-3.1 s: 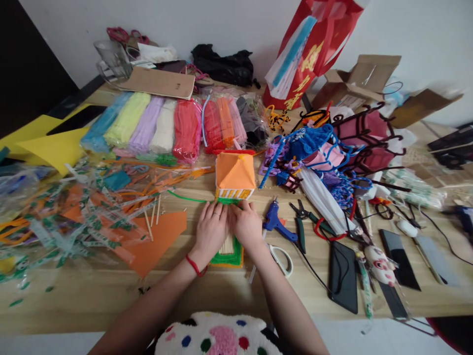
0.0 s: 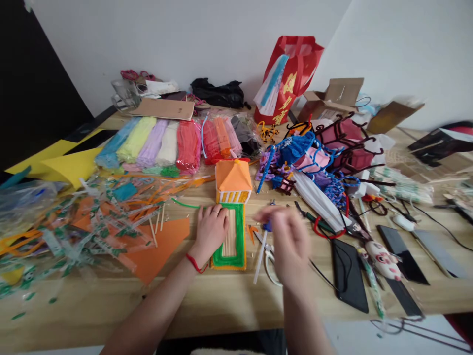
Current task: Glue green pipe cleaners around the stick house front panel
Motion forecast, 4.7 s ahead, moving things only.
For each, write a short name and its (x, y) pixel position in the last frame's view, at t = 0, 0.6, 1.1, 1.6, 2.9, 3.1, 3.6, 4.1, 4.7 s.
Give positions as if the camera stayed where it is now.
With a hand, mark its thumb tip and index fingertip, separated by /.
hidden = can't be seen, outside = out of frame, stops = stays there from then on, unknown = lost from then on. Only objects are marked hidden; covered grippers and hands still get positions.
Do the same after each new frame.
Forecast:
left hand: (227, 218)/(228, 214) (225, 218)/(227, 212) (213, 208)/(212, 219) (218, 211)/(216, 223) (219, 211)/(219, 220) (234, 226)/(232, 212) (228, 221)/(231, 218) (228, 222)/(230, 224) (206, 206)/(207, 200)
right hand: (263, 218)/(255, 213) (229, 219)/(226, 217) (237, 220)/(231, 208) (229, 222)/(224, 211) (250, 211)/(252, 209) (242, 212)/(239, 213) (239, 216)/(235, 215) (236, 219)/(233, 218) (281, 234)/(277, 218)

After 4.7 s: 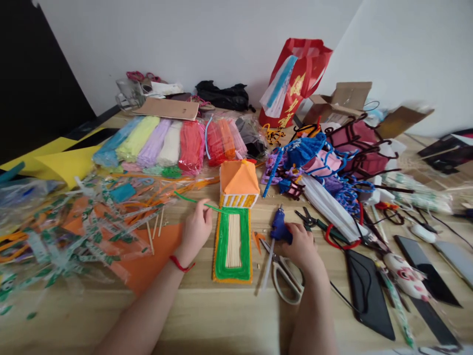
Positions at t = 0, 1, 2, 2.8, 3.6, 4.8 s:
blue hot glue gun: (279, 228) (263, 217) (252, 219) (253, 219) (254, 224) (257, 247)
left hand: (210, 210)/(211, 203) (206, 199)/(183, 182) (206, 196)/(197, 187) stops
right hand: (291, 243)/(286, 225) (260, 222)/(256, 229) (247, 223)/(251, 237) (249, 225)/(256, 239) (250, 229)/(258, 245) (254, 253)/(260, 267)

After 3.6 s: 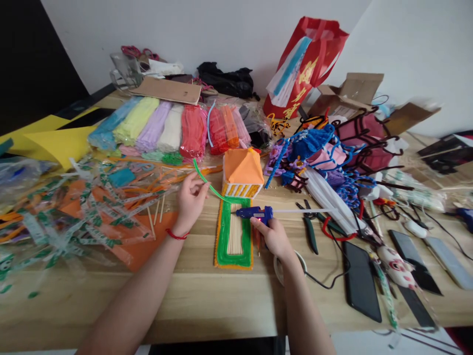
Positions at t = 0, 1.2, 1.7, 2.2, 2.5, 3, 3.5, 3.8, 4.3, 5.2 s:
blue hot glue gun: (256, 213) (258, 235) (260, 246) (258, 248) (261, 242) (259, 243) (260, 246) (260, 250) (278, 236) (278, 214)
left hand: (209, 185)/(200, 174) (211, 185)/(201, 174) (211, 185)/(201, 173) (211, 185)/(201, 174) (211, 185)/(201, 174) (211, 185)/(202, 174) (212, 185)/(202, 174) (212, 185)/(202, 174) (211, 185)/(201, 171) (213, 195)/(212, 188)
right hand: (251, 218)/(258, 234) (255, 242)/(259, 255) (257, 253)/(257, 264) (256, 256)/(260, 263) (257, 250)/(257, 259) (255, 250)/(258, 263) (256, 252)/(263, 270) (257, 257)/(265, 274) (274, 247)/(273, 250) (246, 206)/(243, 208)

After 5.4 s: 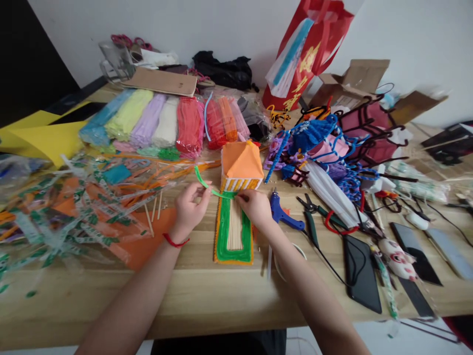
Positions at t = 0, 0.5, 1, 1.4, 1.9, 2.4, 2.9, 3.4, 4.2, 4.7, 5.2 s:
green pipe cleaner: (214, 192) (213, 193) (219, 197) (229, 214) (230, 218) (230, 223) stops
left hand: (211, 191)/(209, 185) (210, 192)/(210, 186) (218, 204)/(222, 204) (232, 226)/(237, 229) (235, 228)/(231, 235) (234, 239)/(231, 237) (227, 248)/(232, 248) (227, 254)/(233, 248) (226, 256)/(233, 254) (235, 266)/(233, 253) (240, 265)/(234, 244)
right hand: (238, 197)/(236, 199) (234, 196)/(234, 198) (235, 196)/(235, 197) (235, 196)/(235, 197) (235, 196)/(235, 197) (235, 196)/(235, 196) (235, 196)/(235, 196) (235, 196)/(235, 196) (236, 196)/(234, 196) (245, 200)/(242, 204) (234, 227)/(225, 222)

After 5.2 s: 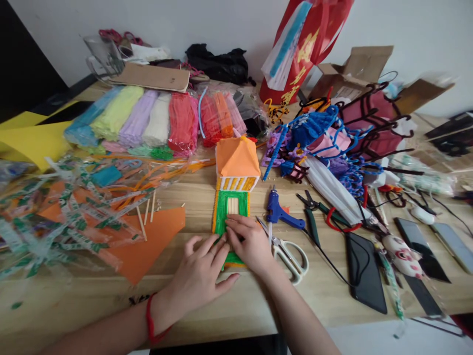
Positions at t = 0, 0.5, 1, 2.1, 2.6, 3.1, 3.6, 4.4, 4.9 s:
left hand: (237, 269)/(231, 247) (226, 257)/(229, 245) (222, 209)/(218, 197) (222, 200)/(217, 193) (222, 199)/(218, 194) (224, 196)/(217, 193) (225, 196)/(218, 193) (226, 209)/(217, 194) (225, 226)/(220, 197)
right hand: (230, 229)/(222, 224) (229, 230)/(222, 226) (227, 231)/(221, 226) (231, 231)/(221, 227) (232, 231)/(221, 226) (232, 232)/(222, 225) (231, 233)/(222, 226) (234, 231)/(223, 226) (250, 219)/(245, 224)

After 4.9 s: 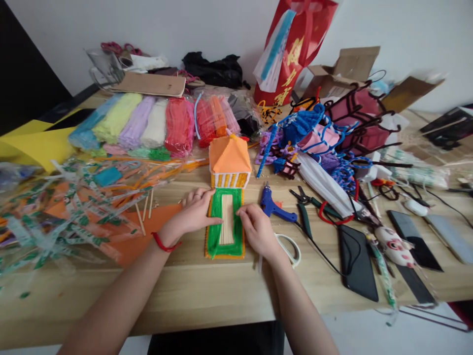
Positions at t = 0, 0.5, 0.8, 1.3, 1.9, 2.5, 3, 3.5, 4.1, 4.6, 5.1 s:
blue hot glue gun: (269, 205) (269, 205) (269, 205) (273, 199) (288, 202) (247, 236) (248, 236) (255, 235) (260, 237) (277, 210) (272, 211)
left hand: (220, 222)/(215, 194) (217, 243)/(229, 233) (219, 278)/(228, 230) (212, 250)/(225, 247) (212, 252)/(221, 248) (209, 239)/(216, 239) (209, 240)/(216, 239) (210, 240)/(216, 238) (210, 243)/(215, 241) (214, 255)/(215, 246) (212, 268)/(222, 235)
right hand: (242, 212)/(238, 218) (252, 207)/(250, 214) (278, 214)/(274, 200) (274, 210)/(276, 197) (282, 207)/(278, 212) (247, 245)/(250, 249) (248, 245)/(249, 249) (254, 243)/(264, 253) (258, 245)/(272, 256) (283, 220)/(284, 207) (216, 264)/(209, 253)

